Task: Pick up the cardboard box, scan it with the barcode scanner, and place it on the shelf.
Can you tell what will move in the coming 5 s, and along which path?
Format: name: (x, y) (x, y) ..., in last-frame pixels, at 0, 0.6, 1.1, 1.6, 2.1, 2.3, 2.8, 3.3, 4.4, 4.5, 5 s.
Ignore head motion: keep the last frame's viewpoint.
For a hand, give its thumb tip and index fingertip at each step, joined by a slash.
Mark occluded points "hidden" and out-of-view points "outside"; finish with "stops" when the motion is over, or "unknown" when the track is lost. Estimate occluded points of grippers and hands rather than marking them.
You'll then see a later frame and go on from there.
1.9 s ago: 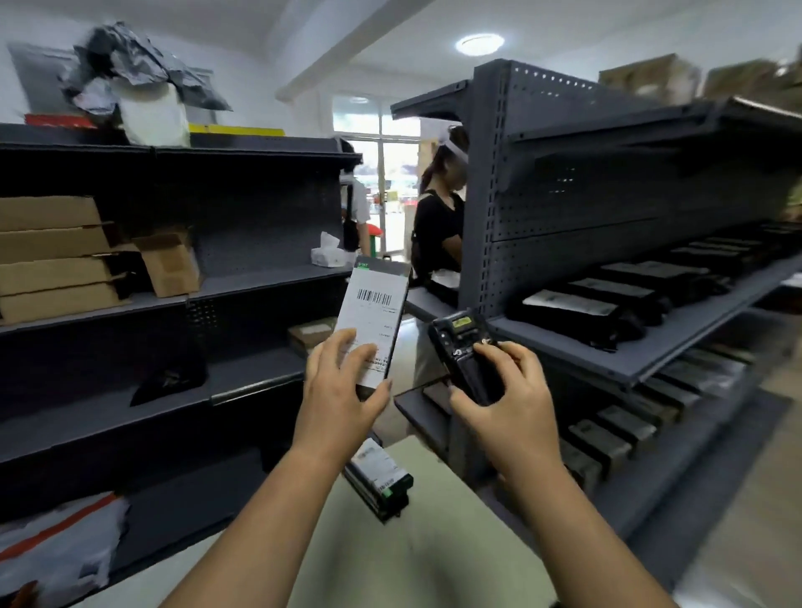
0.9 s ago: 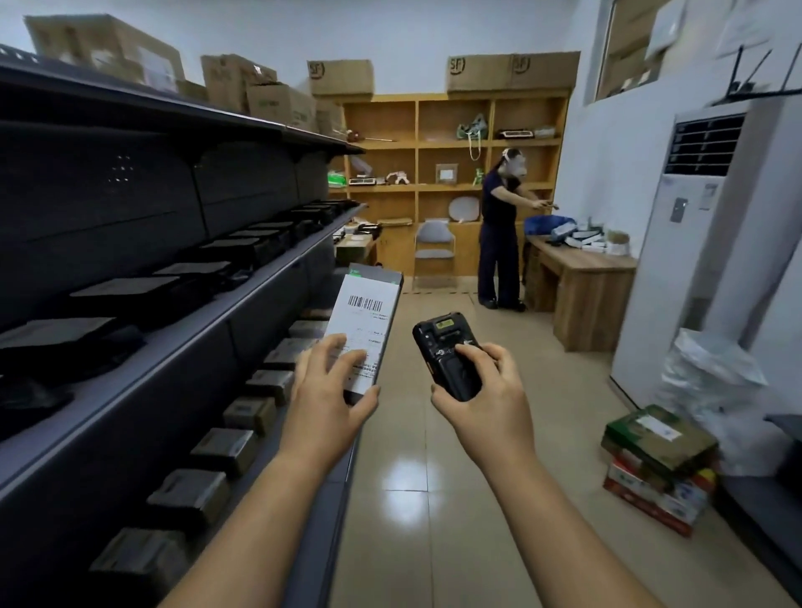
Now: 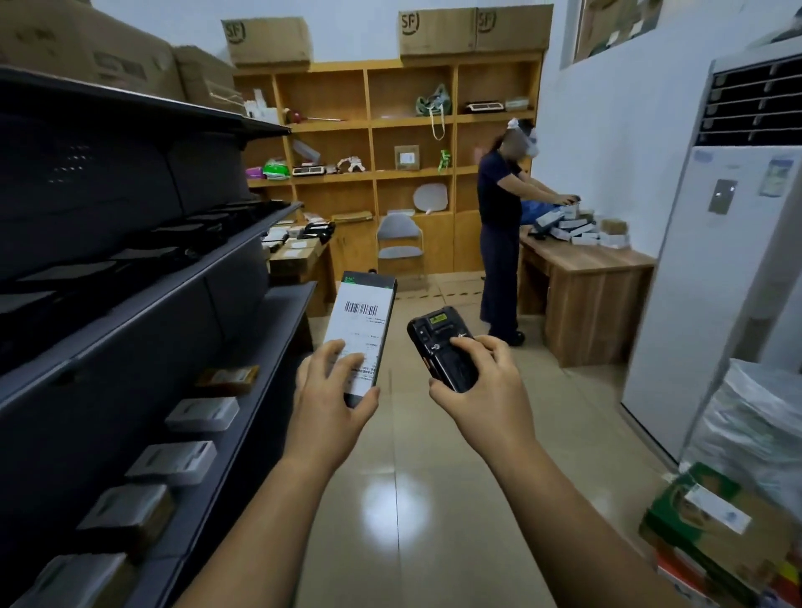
black handheld barcode scanner: (445, 347) (389, 270) (371, 256) (303, 274) (277, 299) (275, 307) (276, 319) (276, 314) (292, 268) (284, 277) (224, 419)
slim black box with white label: (357, 333) (339, 270) (335, 260) (270, 287) (257, 317) (258, 332) (252, 351) (247, 346) (303, 285) (303, 285) hidden
left hand: (373, 391)/(361, 358) (352, 297)/(342, 283) (347, 277)/(339, 268) (289, 295)/(278, 293) (276, 318)/(264, 319) (278, 330)/(268, 332) (273, 347)/(263, 349) (267, 342)/(256, 348) (302, 288)/(280, 282) (299, 296)/(274, 293) (312, 433)/(277, 481)
right hand: (433, 380)/(452, 336) (385, 285)/(394, 265) (370, 268)/(374, 254) (309, 281)/(304, 272) (285, 304)/(275, 298) (284, 311)/(274, 306) (285, 323)/(275, 318) (285, 318)/(275, 313) (306, 280)/(288, 266) (301, 290)/(279, 275) (267, 432)/(209, 417)

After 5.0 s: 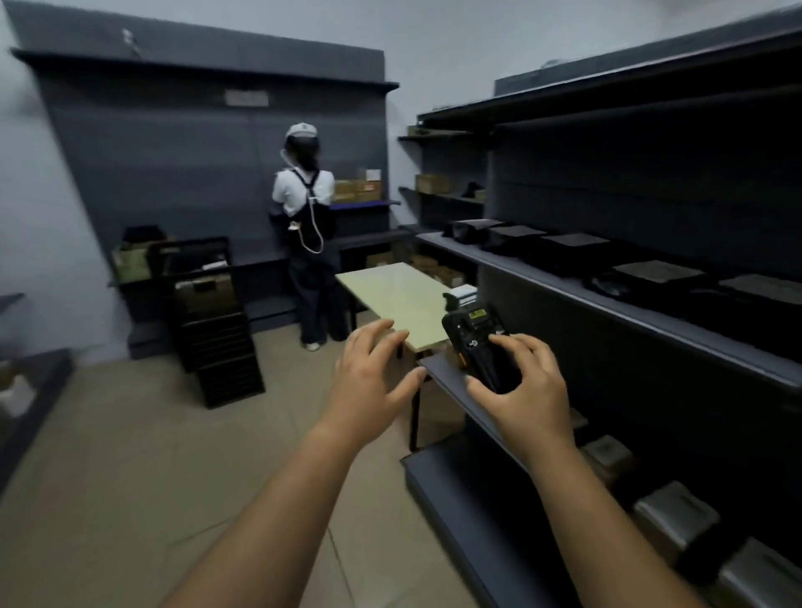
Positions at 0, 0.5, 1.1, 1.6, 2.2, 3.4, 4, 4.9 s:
black handheld barcode scanner: (480, 346) (347, 262) (317, 230) (372, 223) (435, 248) (461, 281) (451, 245) (421, 196)
slim black box with white label: (461, 295) (461, 295) (461, 295) (461, 295) (461, 295) (463, 291) (456, 246) (435, 198)
left hand: (420, 369)/(406, 335) (315, 273)/(308, 255) (293, 237)/(287, 226) (352, 226)/(354, 218) (421, 249)/(428, 243) (454, 294)/(462, 290) (442, 256)/(449, 248) (422, 214)/(426, 202)
right hand: (469, 382)/(488, 341) (340, 280)/(353, 258) (314, 242)/(319, 228) (364, 232)/(375, 223) (426, 252)/(439, 248) (452, 283)/(465, 281) (443, 250)/(454, 245) (414, 202)/(425, 195)

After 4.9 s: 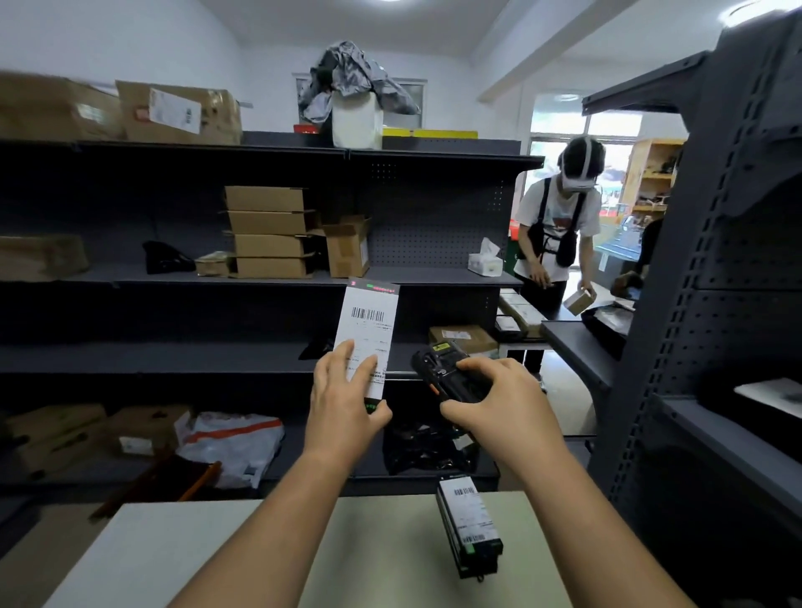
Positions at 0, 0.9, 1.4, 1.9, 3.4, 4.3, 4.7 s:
black handheld barcode scanner: (451, 372) (491, 387) (627, 453) hidden hidden hidden outside
slim black box with white label: (365, 340) (375, 329) (467, 352) outside hidden hidden outside
left hand: (383, 406)/(370, 363) (391, 397)/(381, 354) (473, 447)/(469, 386) outside unknown
right hand: (445, 404)/(453, 360) (489, 424)/(489, 378) (592, 504)/(638, 443) unknown

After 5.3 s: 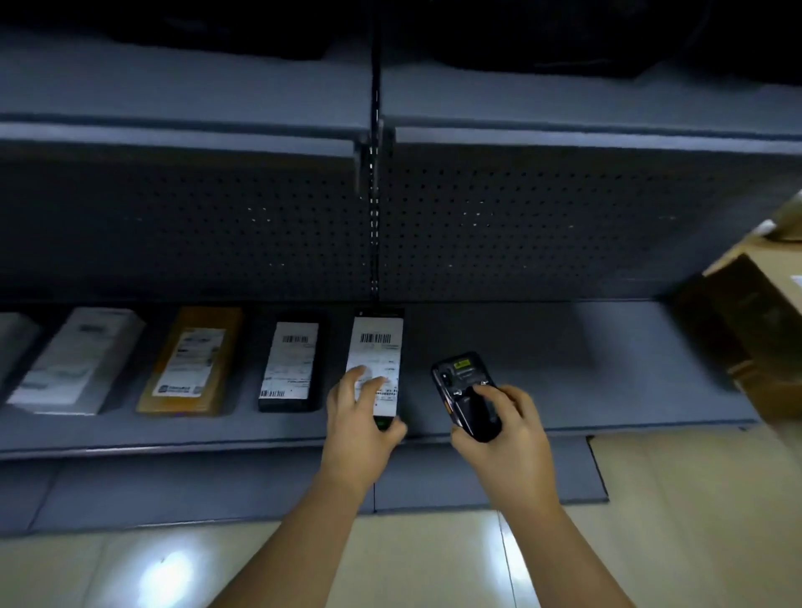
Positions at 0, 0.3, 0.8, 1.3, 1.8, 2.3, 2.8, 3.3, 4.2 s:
black handheld barcode scanner: (467, 394) (474, 401) (475, 408) (417, 439) hidden hidden hidden hidden hidden
left hand: (394, 419)/(387, 381) (403, 415)/(393, 384) (396, 401)/(381, 373) (279, 455)/(272, 377) unknown
right hand: (457, 431)/(475, 389) (465, 434)/(480, 397) (465, 441)/(479, 405) (392, 500)/(421, 430) unknown

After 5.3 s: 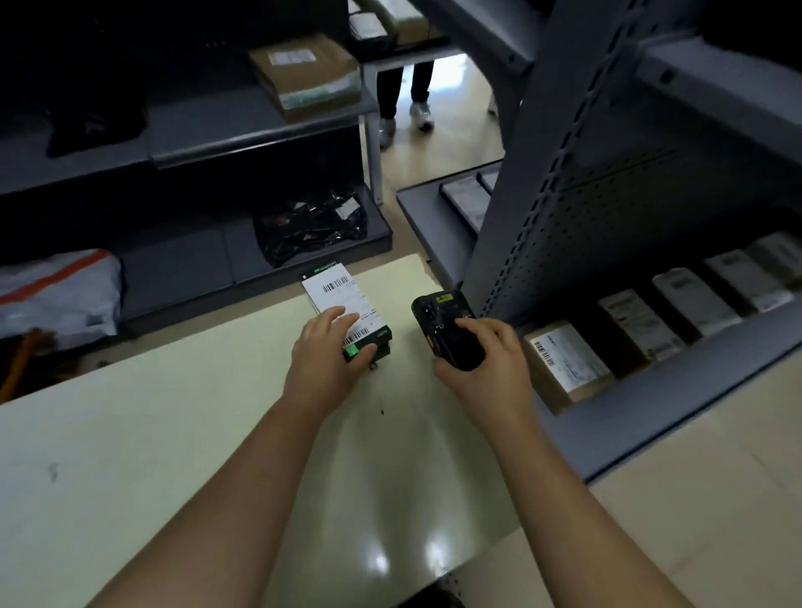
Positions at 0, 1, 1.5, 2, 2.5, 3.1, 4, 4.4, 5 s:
black handheld barcode scanner: (447, 328) (420, 331) (301, 147) hidden outside hidden hidden hidden hidden
slim black box with white label: (343, 305) (333, 308) (89, 73) outside outside outside outside hidden hidden
left hand: (370, 345)/(352, 314) (352, 354)/(333, 323) (165, 226)/(81, 146) outside outside outside unknown
right hand: (436, 359)/(457, 319) (409, 365)/(428, 321) (285, 229)/(313, 111) unknown

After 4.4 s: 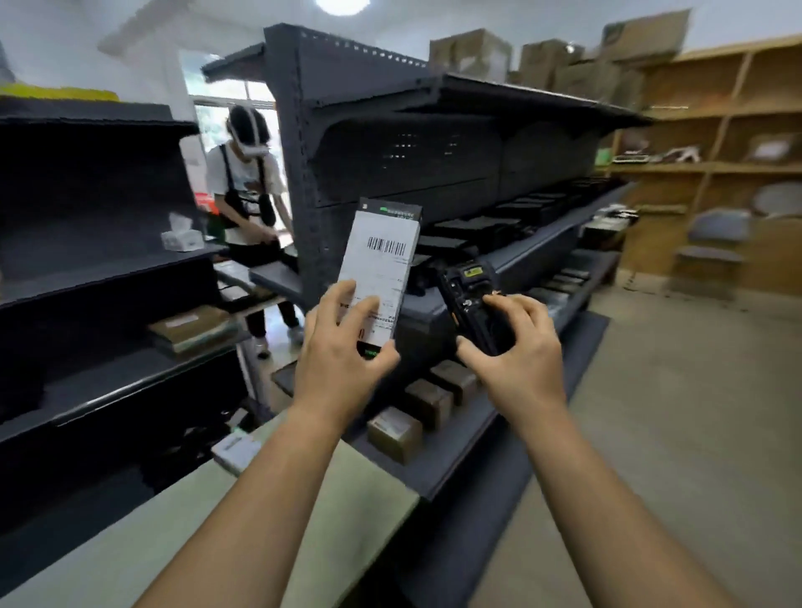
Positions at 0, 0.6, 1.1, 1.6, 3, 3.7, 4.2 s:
black handheld barcode scanner: (475, 306) (779, 288) (761, 255) (763, 236) (647, 222) (617, 243) (611, 252)
slim black box with white label: (376, 275) (688, 263) (700, 247) (723, 230) (626, 221) (609, 243) (594, 256)
left hand: (389, 344)/(373, 304) (695, 308)/(691, 279) (702, 270)/(700, 252) (726, 245)/(723, 232) (632, 234)/(624, 229) (613, 256)/(604, 255) (598, 269)/(589, 269)
right hand: (461, 341)/(482, 302) (758, 311)/(789, 285) (747, 268)/(769, 252) (754, 246)/(770, 235) (649, 228)/(647, 222) (624, 247)/(616, 242) (617, 256)/(611, 251)

